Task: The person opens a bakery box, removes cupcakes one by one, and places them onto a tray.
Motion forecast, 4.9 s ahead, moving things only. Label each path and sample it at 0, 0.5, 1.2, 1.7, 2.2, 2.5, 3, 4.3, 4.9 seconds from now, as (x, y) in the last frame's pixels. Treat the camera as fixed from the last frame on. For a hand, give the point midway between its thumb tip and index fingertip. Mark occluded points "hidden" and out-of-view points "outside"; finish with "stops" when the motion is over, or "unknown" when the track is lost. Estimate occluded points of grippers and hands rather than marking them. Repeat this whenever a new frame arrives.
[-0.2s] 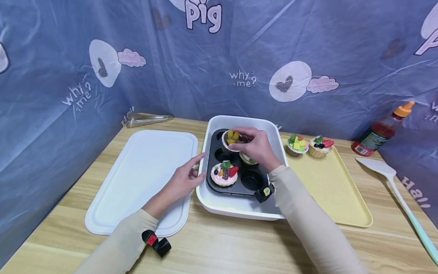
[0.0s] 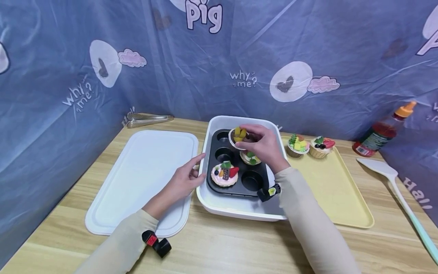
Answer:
chocolate cupcake with yellow fruit: (240, 139) (244, 139) (257, 137) (292, 141) (312, 153) (311, 159) (307, 165) stops
right hand: (242, 136) (246, 136) (260, 132) (297, 137) (316, 151) (314, 156) (308, 162) (307, 145) (265, 141)

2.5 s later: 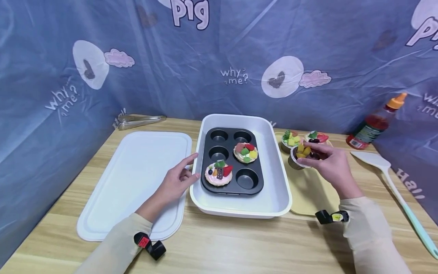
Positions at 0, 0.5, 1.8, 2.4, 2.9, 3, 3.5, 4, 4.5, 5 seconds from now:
right hand: (307, 152) (301, 158) (300, 141) (258, 139) (247, 147) (247, 148) stops

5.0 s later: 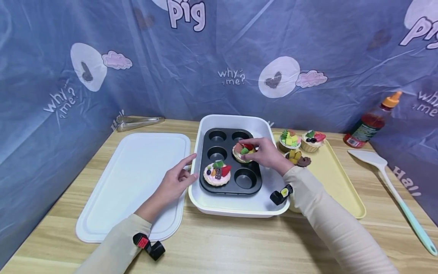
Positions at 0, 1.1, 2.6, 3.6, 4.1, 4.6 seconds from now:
cupcake with red, green and yellow fruit: (243, 152) (244, 152) (279, 145) (326, 149) (331, 157) (327, 164)
right hand: (245, 150) (247, 149) (283, 138) (333, 144) (336, 152) (332, 159)

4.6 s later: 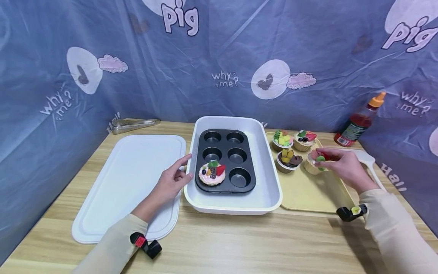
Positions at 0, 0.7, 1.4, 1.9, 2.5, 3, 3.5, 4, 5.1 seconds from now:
right hand: (322, 157) (319, 159) (322, 147) (299, 136) (258, 136) (229, 141) (214, 148) (208, 164) (209, 175)

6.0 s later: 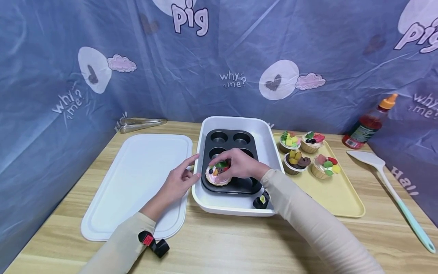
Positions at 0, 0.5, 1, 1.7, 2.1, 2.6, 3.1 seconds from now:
pink frosted cupcake with strawberry: (218, 174) (219, 174) (219, 174) (219, 174) (219, 172) (222, 166) (261, 154)
right hand: (216, 175) (216, 175) (216, 175) (217, 176) (217, 173) (220, 165) (258, 152)

